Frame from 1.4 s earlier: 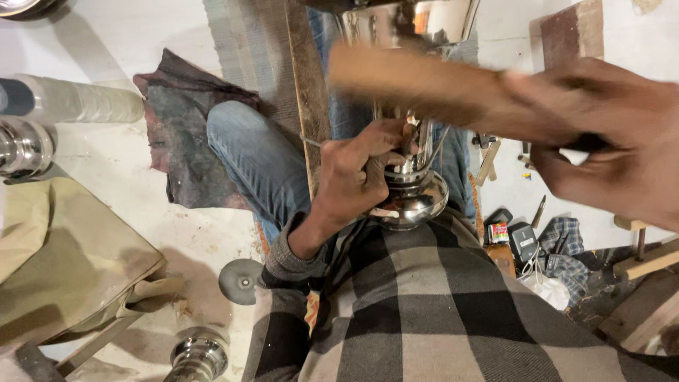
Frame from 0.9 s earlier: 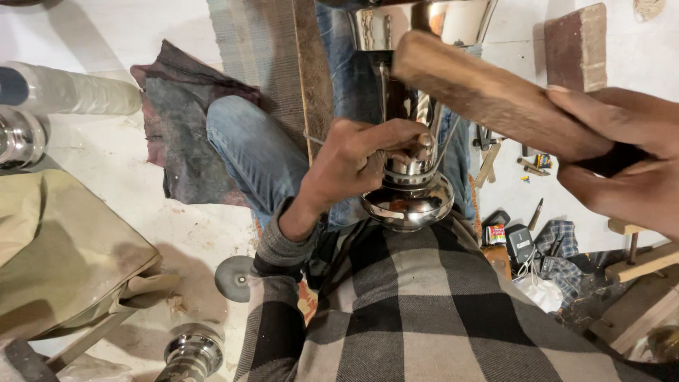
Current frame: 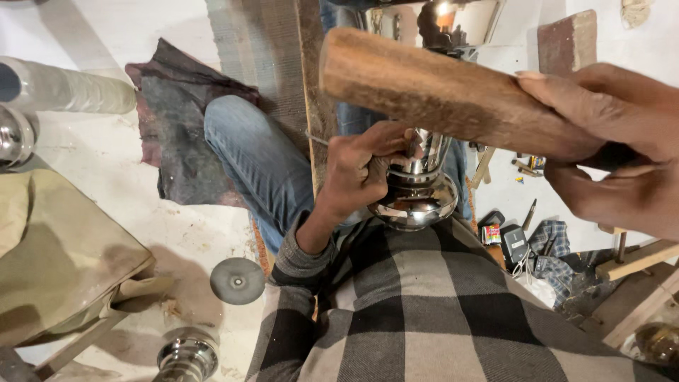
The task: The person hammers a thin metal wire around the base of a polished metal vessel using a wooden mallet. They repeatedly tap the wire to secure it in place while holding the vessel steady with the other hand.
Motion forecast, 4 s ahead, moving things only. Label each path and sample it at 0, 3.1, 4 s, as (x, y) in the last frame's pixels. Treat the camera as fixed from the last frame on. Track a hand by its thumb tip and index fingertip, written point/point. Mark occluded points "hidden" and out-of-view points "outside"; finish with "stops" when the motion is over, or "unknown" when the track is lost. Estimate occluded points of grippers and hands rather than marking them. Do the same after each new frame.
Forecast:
wooden stick mallet: (456, 98) (547, 45) (530, 165)
small metal chisel: (410, 138) hidden (440, 124)
left hand: (386, 150)/(410, 130) (258, 18)/(301, 36) (412, 154)/(442, 108)
right hand: (562, 156)/(513, 103) (501, 54)/(511, 39) (448, 172)/(469, 157)

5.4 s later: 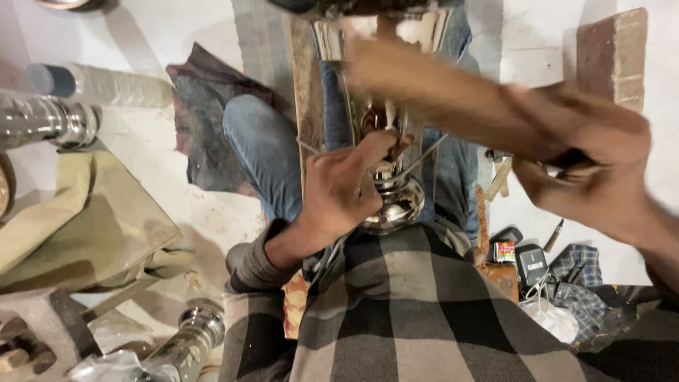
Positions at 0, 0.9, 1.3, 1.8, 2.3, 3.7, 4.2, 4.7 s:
wooden stick mallet: (456, 101) (411, 120) (429, 123) (472, 88) (416, 110) hidden outside (494, 45)
small metal chisel: (399, 149) hidden hidden (387, 151) (379, 141) hidden hidden hidden
large polished metal vase: (384, 80) (384, 80) (384, 80) (384, 80) (384, 80) (384, 80) (410, 60) (382, 83)
left hand: (365, 182)/(387, 134) (351, 162)/(371, 143) (354, 169)/(373, 136) (349, 158)/(380, 140) (356, 161)/(377, 143) (202, 102)/(244, 56) unknown
right hand: (519, 156)/(513, 84) (514, 151)/(489, 108) (528, 153)/(489, 97) (524, 170)/(493, 117) (519, 156)/(465, 102) (549, 77)/outside outside outside

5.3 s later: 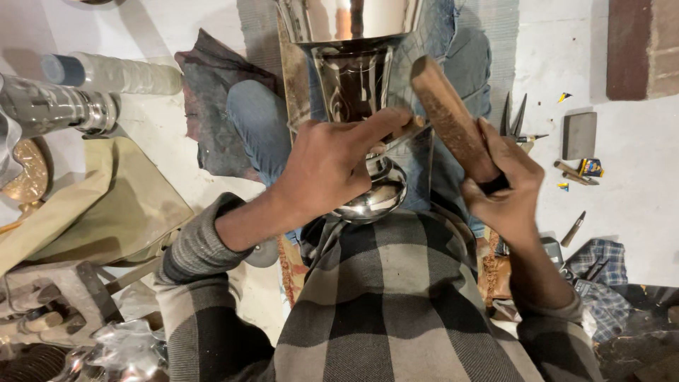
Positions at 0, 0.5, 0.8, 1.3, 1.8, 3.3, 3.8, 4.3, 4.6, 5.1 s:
wooden stick mallet: (456, 125) (467, 128) (475, 88) (526, 89) (584, 64) (437, 113) (458, 91) (495, 144) (490, 105) (491, 90)
small metal chisel: (405, 132) (392, 133) (384, 133) (386, 134) (391, 141) hidden (378, 144) (285, 91) (325, 54) (364, 51)
left hand: (359, 163)/(400, 108) (353, 166)/(387, 117) (351, 173)/(372, 118) (363, 157)/(384, 113) (346, 168)/(386, 122) (336, 168)/(361, 122) (334, 168)/(364, 131) (324, 90)/(282, 56) (333, 64)/(319, 35) (330, 66)/(355, 19)
right hand: (476, 181)/(486, 126) (520, 159)/(518, 110) (520, 145)/(503, 90) (515, 162)/(523, 138) (533, 147)/(543, 111) (518, 145)/(502, 79) (509, 133)/(479, 74) (431, 168)/(448, 156) (447, 162)/(456, 148) (468, 158)/(484, 115)

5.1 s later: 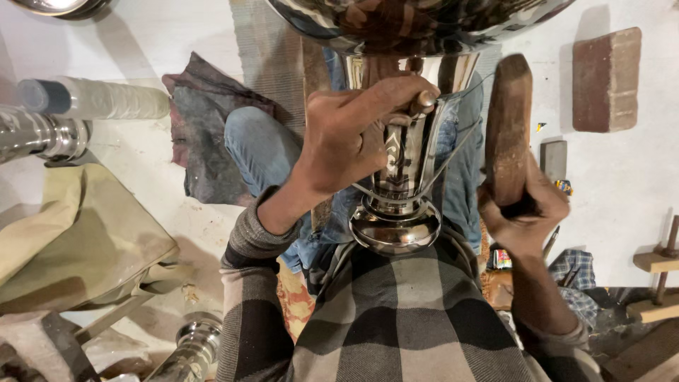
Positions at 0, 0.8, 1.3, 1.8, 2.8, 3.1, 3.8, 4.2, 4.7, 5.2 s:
wooden stick mallet: (509, 133) (454, 67) (461, 62) (478, 62) (504, 152) (597, 118) (438, 53) (407, 90) (446, 59) (448, 74)
small metal chisel: (421, 103) (382, 114) (380, 110) (416, 101) (465, 138) (452, 127) (382, 105) (384, 109) (386, 113) (418, 119)
left hand: (380, 112)/(422, 78) (371, 131)/(374, 104) (374, 110)/(373, 98) (381, 126)/(406, 88) (422, 114)/(457, 123) (385, 119)/(442, 112) (376, 126)/(378, 106) (364, 125)/(368, 117) (372, 120)/(383, 102) (378, 139)/(402, 101)
right hand: (488, 191)/(505, 154) (579, 136)/(535, 71) (579, 133)/(526, 72) (597, 128)/(564, 71) (518, 191)/(546, 151) (550, 193)/(583, 144) (566, 122)/(509, 26) (567, 130)/(477, 56) (580, 124)/(546, 27) (569, 102)/(530, 39)

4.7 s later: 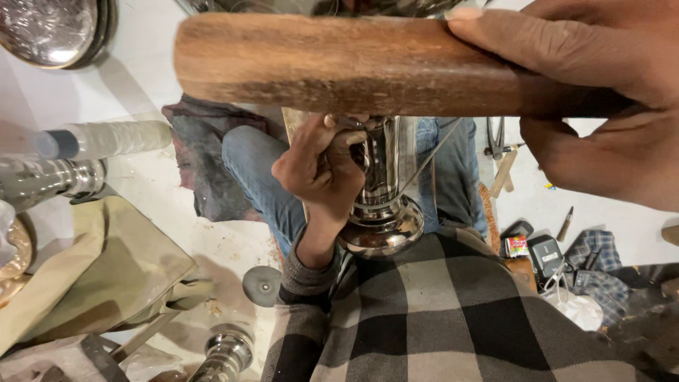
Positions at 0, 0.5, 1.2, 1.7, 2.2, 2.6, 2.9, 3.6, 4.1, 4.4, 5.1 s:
wooden stick mallet: (387, 66) (394, 80) (488, 121) (541, 137) (418, 98) (411, 92) (336, 81) (431, 86) (395, 95) (486, 61) (450, 139)
small metal chisel: (345, 123) (378, 124) (424, 126) (423, 136) (387, 137) (357, 139) (349, 141) (367, 123) (375, 122) (380, 122) (386, 127)
left hand: (334, 131)/(338, 114) (346, 148)/(357, 110) (361, 156)/(409, 111) (362, 145)/(411, 114) (337, 148)/(366, 118) (338, 141)/(348, 125) (338, 159)/(343, 143) (346, 137)/(357, 108) (346, 157)/(362, 127) (345, 155)/(369, 104) (358, 162)/(408, 131)
right hand: (535, 112)/(472, 24) (526, 89)/(462, 36) (506, 182)/(513, 176) (509, 187)/(526, 175) (550, 135)/(516, 61) (531, 111)/(440, 48) (496, 125)/(416, 63) (513, 136)/(505, 68) (520, 115)/(458, 54) (534, 122)/(525, 18) (501, 177)/(508, 141)

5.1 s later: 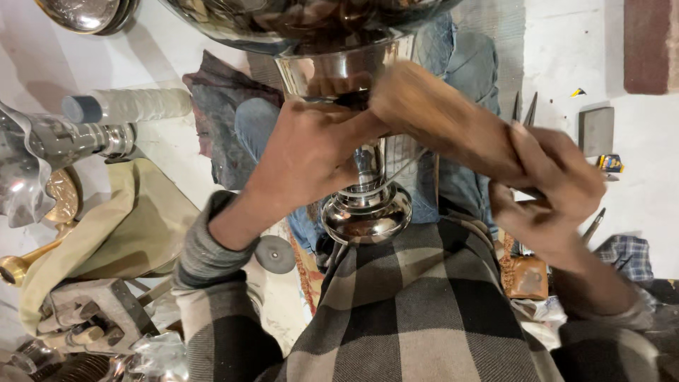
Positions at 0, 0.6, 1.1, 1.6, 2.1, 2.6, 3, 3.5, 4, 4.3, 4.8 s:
wooden stick mallet: (456, 125) (494, 81) (348, 82) (379, 71) (409, 46) (461, 120) (498, 186) (557, 128) (428, 99) (419, 98) (528, 82)
small metal chisel: (373, 112) (378, 116) (338, 129) (346, 121) (365, 111) (398, 130) (427, 156) (393, 137) (360, 138) (340, 139) (365, 126)
left hand: (345, 146)/(396, 117) (330, 147)/(362, 111) (324, 140)/(320, 107) (328, 131)/(329, 106) (337, 155)/(346, 109) (353, 158)/(398, 115) (394, 141)/(425, 139) (344, 149)/(385, 123) (337, 160)/(346, 127) (329, 155)/(329, 131) (348, 158)/(349, 112)
right hand: (510, 171)/(519, 133) (547, 167)/(559, 85) (509, 130)/(429, 43) (519, 121)/(452, 36) (510, 108)/(466, 4) (518, 167)/(518, 114) (473, 219)/(497, 196) (550, 174)/(551, 109) (549, 143)/(499, 58) (549, 138)/(488, 66) (549, 151)/(544, 78)

